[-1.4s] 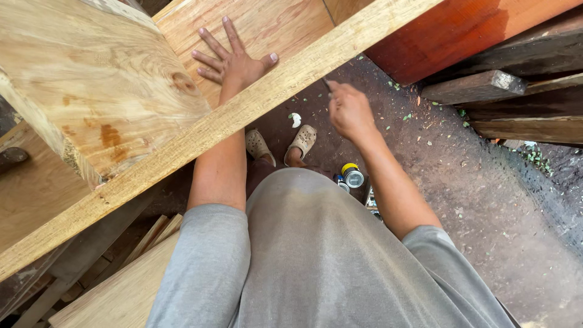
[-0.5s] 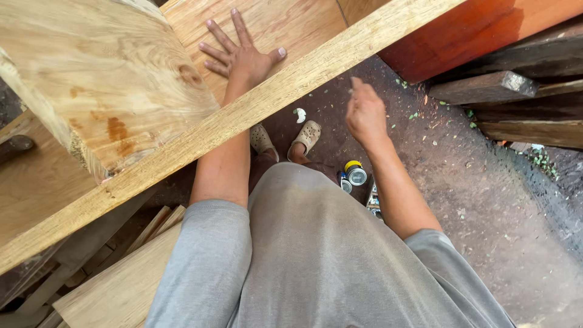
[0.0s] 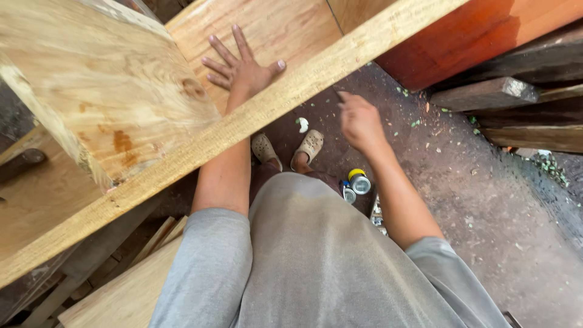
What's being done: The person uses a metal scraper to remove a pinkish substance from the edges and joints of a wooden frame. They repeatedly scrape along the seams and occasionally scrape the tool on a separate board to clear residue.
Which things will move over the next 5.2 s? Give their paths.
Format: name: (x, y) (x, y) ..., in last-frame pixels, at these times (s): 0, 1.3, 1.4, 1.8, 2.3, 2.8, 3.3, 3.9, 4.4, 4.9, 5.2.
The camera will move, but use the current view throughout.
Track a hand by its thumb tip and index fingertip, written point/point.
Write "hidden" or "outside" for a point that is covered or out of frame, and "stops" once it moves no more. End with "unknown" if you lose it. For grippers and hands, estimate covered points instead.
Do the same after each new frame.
metal knife with black handle: (341, 96) (346, 111) (353, 117) (347, 102) (357, 86) (348, 85) (348, 93) (333, 96) (352, 81) (346, 94) (344, 91)
right hand: (345, 103)/(342, 89) (350, 118)/(351, 103) (356, 124)/(358, 107) (357, 115)/(354, 99) (363, 100)/(361, 83) (345, 105)/(350, 84) (348, 100)/(349, 82) (333, 112)/(334, 93) (355, 97)/(350, 80) (348, 111)/(346, 90) (348, 108)/(345, 84)

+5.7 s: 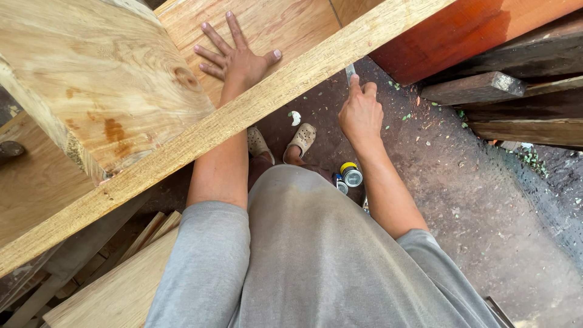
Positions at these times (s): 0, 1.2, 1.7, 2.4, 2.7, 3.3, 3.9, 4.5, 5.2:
metal knife with black handle: (352, 78) (325, 91) (317, 97) (330, 94) (350, 75) (318, 95) (348, 85) (308, 107) (352, 83)
right hand: (352, 100)/(356, 76) (325, 104)/(326, 86) (319, 111)/(319, 91) (334, 104)/(328, 93) (351, 92)/(353, 75) (329, 105)/(323, 87) (347, 93)/(345, 77) (308, 119)/(306, 99) (354, 104)/(356, 83)

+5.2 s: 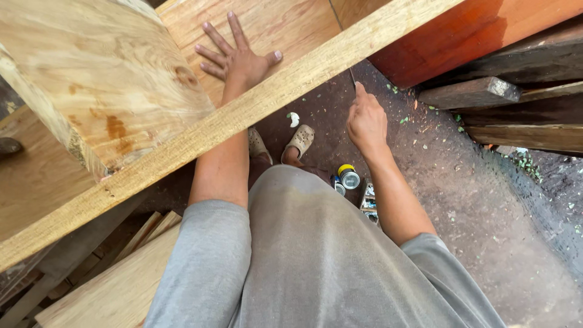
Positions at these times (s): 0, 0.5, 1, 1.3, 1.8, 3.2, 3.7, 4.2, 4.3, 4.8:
metal knife with black handle: (355, 86) (357, 87) (356, 84) (353, 82) (352, 82) (347, 94) (339, 119) (334, 104) (335, 116) (336, 106)
right hand: (357, 107)/(360, 86) (358, 99)/(360, 81) (357, 98)/(360, 80) (348, 103)/(359, 76) (346, 101)/(357, 75) (345, 106)/(347, 85) (339, 129)/(344, 110) (335, 109)/(333, 101) (336, 121)/(334, 110) (347, 120)/(344, 103)

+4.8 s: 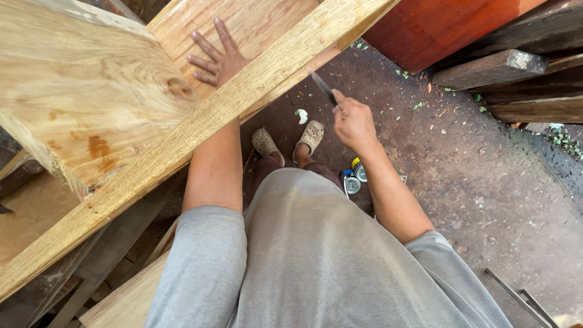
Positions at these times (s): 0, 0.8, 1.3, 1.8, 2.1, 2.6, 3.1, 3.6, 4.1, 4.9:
metal knife with black handle: (329, 93) (348, 72) (344, 77) (342, 74) (334, 75) (323, 82) (329, 84) (338, 73) (345, 85) (323, 84)
right hand: (342, 107)/(337, 90) (354, 89)/(350, 68) (344, 93)/(347, 70) (343, 86)/(345, 66) (338, 91)/(337, 72) (325, 99)/(324, 80) (332, 98)/(329, 78) (341, 89)/(341, 67) (343, 95)/(349, 75) (323, 97)/(324, 79)

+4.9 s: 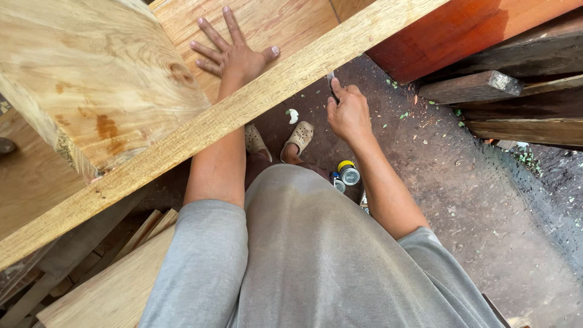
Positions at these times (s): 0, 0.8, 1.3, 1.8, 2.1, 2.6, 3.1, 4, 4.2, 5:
metal knife with black handle: (332, 86) (315, 95) (350, 77) (343, 78) (339, 83) (353, 79) (296, 105) (336, 96) (352, 80) (334, 86)
right hand: (331, 99)/(334, 81) (315, 110)/(317, 90) (354, 91)/(356, 66) (346, 94)/(347, 73) (343, 96)/(344, 74) (354, 93)/(357, 71) (307, 122)/(304, 100) (343, 109)/(337, 88) (356, 95)/(357, 76) (335, 88)/(337, 77)

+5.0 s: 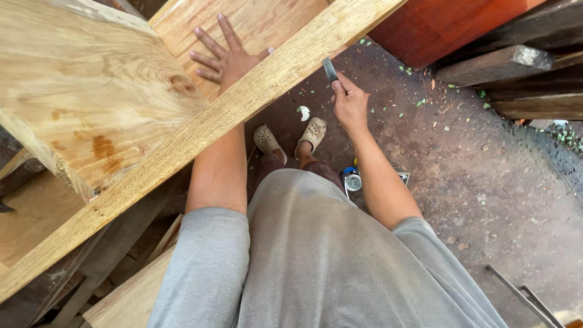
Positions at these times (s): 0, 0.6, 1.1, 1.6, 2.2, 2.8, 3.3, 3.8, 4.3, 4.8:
metal knife with black handle: (333, 80) (360, 82) (340, 91) (356, 69) (350, 74) (338, 79) (343, 76) (334, 84) (328, 85) (339, 74)
right hand: (335, 83)/(336, 71) (369, 96)/(367, 78) (356, 105)/(348, 91) (364, 83)/(361, 66) (350, 90)/(352, 70) (342, 96)/(340, 79) (348, 93)/(345, 76) (340, 101)/(338, 82) (337, 103)/(333, 86) (342, 88)/(340, 73)

